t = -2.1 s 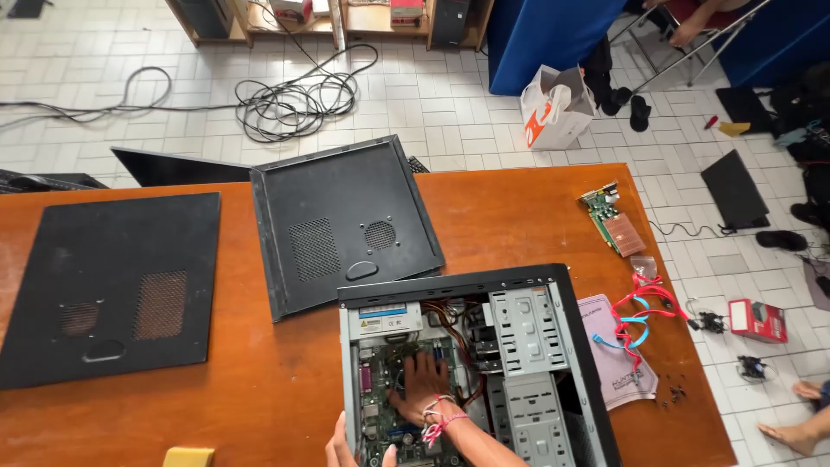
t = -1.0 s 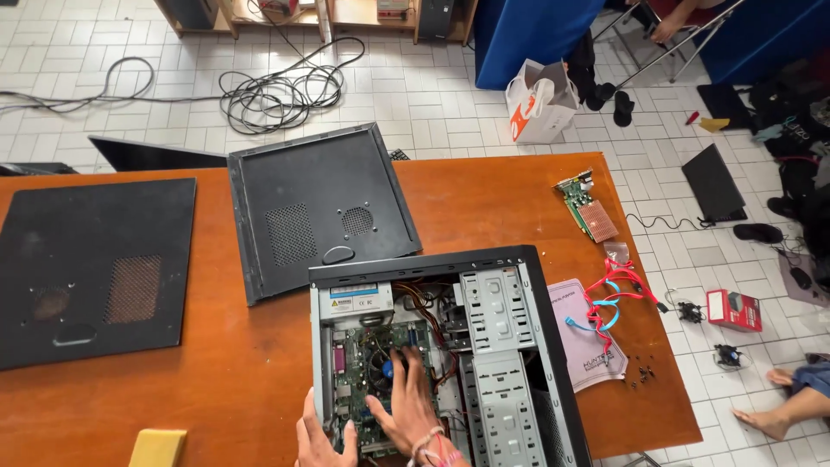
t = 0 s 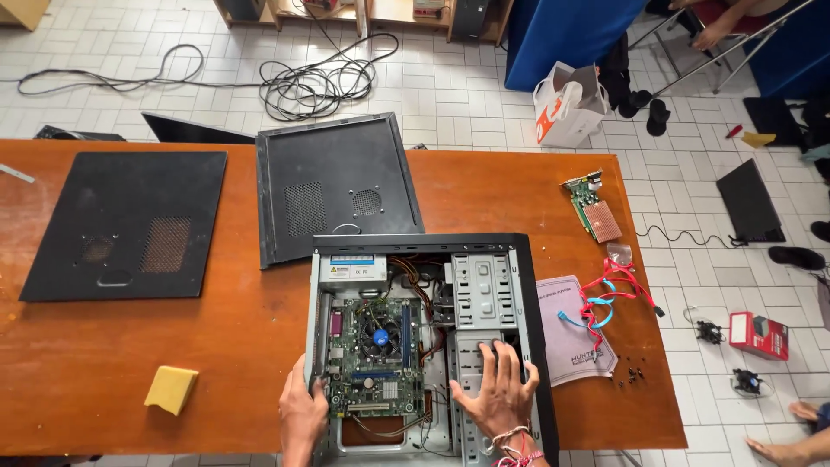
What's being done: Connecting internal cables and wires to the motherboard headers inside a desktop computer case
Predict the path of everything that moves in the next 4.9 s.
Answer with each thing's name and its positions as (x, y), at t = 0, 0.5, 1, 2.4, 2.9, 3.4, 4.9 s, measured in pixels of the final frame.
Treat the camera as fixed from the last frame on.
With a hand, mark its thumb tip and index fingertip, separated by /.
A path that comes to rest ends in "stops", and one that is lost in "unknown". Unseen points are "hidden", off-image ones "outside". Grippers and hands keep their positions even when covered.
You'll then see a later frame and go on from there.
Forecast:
thin front-panel connector wires: (405, 429) (405, 429) (405, 429) (402, 434) (398, 429) (404, 412) (394, 421)
left hand: (318, 381)/(303, 355) (309, 392)/(306, 353) (310, 386)/(301, 355) (308, 383)/(292, 361) (362, 398)/(361, 370) (400, 411)/(408, 416) (385, 415)/(394, 418)
right hand: (452, 382)/(484, 347) (454, 382)/(475, 342) (449, 381)/(459, 354) (409, 456)/(428, 446) (408, 406)/(406, 428) (424, 391)/(420, 395) (406, 414)/(403, 413)

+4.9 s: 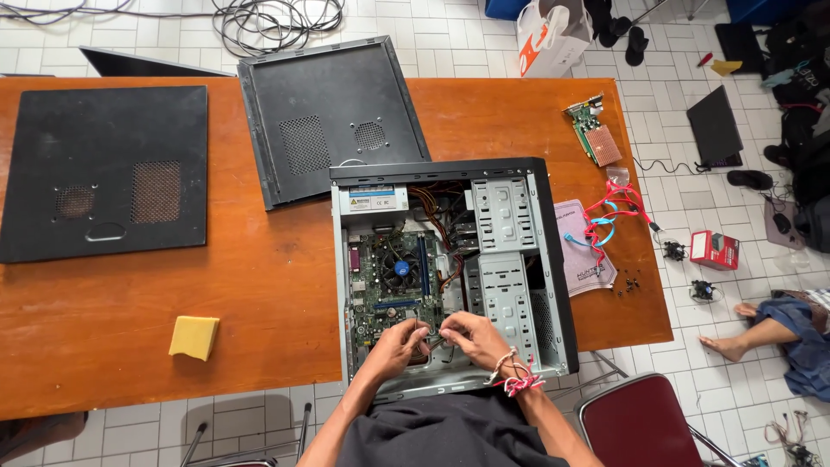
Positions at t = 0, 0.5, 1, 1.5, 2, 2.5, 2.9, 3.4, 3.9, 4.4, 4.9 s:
left hand: (427, 331)/(433, 334) (433, 338)/(430, 354) (411, 343)/(413, 355) (411, 328)/(415, 344) (410, 337)/(406, 345) (421, 342)/(422, 350) (426, 343)/(424, 353) (410, 364)/(405, 365) (417, 346)/(413, 355) (418, 335)/(418, 338) (421, 336)/(417, 342)
right hand: (443, 330)/(439, 330) (440, 328)/(439, 324) (441, 321)/(434, 327) (441, 318)/(435, 321) (438, 321)/(435, 323) (434, 329)/(432, 331) (433, 328)/(433, 333) (444, 314)/(438, 316) (449, 323)/(445, 327) (437, 356)/(440, 351) (515, 347)/(497, 341)

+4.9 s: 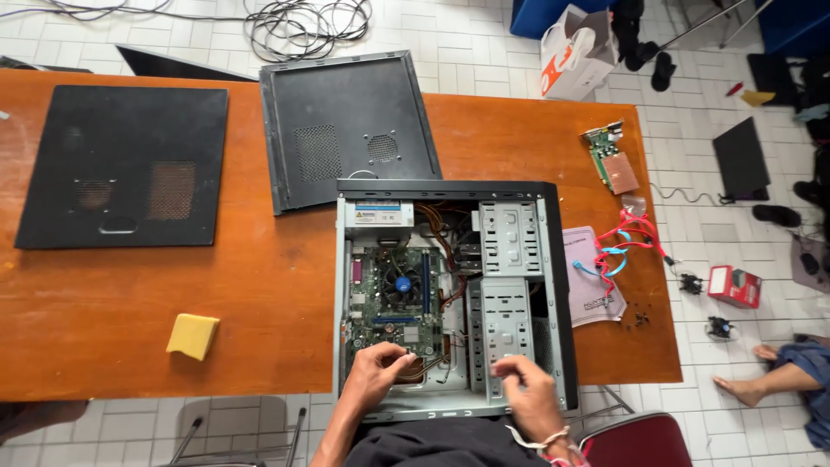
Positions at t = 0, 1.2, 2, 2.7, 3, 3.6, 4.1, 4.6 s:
thin front-panel connector wires: (418, 365) (422, 362) (427, 362) (425, 368) (426, 363) (440, 357) (437, 359) (434, 364)
left hand: (414, 358)/(411, 363) (424, 360)/(426, 363) (426, 365)/(429, 361) (431, 375)/(428, 377) (417, 365)/(416, 360) (341, 335)/(324, 314) stops
right hand: (511, 377)/(493, 369) (427, 348)/(417, 347) (444, 333)/(433, 342) (425, 367)/(422, 365) (445, 345)/(444, 349) (470, 328)/(469, 327) (455, 332)/(452, 327) (453, 348)/(449, 347)

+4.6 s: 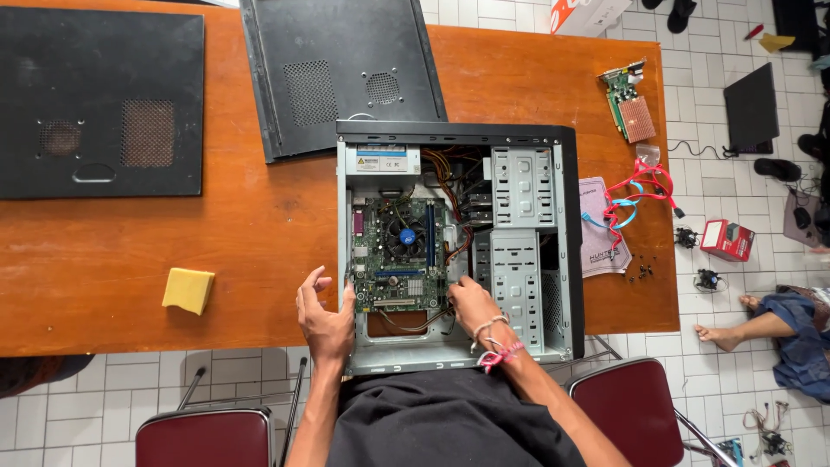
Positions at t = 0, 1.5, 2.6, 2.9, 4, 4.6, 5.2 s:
left hand: (348, 288)/(322, 270) (350, 287)/(325, 270) (350, 287)/(333, 275) (350, 287)/(334, 276) (346, 287)/(339, 280) (344, 290)/(334, 280) (341, 285)/(331, 276)
right hand: (456, 301)/(451, 300) (452, 303)/(454, 302) (455, 307)/(454, 308) (454, 306)/(453, 308) (444, 340)/(458, 332) (443, 305)/(442, 307) (440, 302)/(441, 306)

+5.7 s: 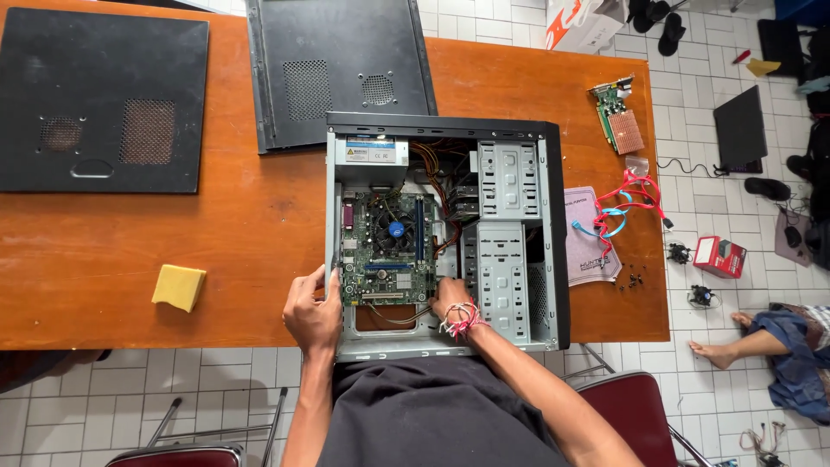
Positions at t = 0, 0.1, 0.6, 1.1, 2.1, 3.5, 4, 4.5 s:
thin front-panel connector wires: (423, 311) (424, 312) (421, 312) (418, 316) (433, 306) (440, 299) (436, 301) (425, 306)
right hand: (431, 302)/(435, 306) (434, 302)/(439, 305) (435, 307)/(433, 309) (439, 317)/(441, 324) (456, 298)/(449, 296) (479, 293)/(475, 286) (466, 294)/(463, 288) (447, 300)/(443, 299)

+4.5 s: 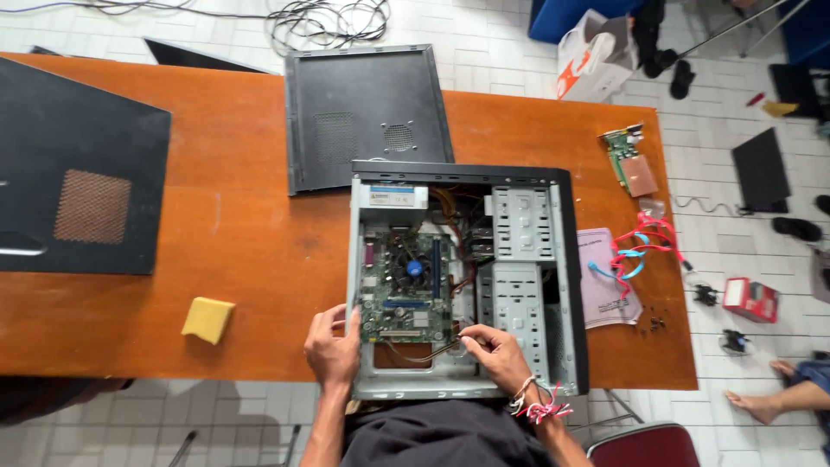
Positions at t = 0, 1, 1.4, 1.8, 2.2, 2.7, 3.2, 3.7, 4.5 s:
right hand: (465, 342)/(461, 341) (453, 337)/(449, 341) (454, 331)/(450, 330) (455, 336)/(456, 339) (453, 336)/(455, 339) (456, 331)/(455, 335) stops

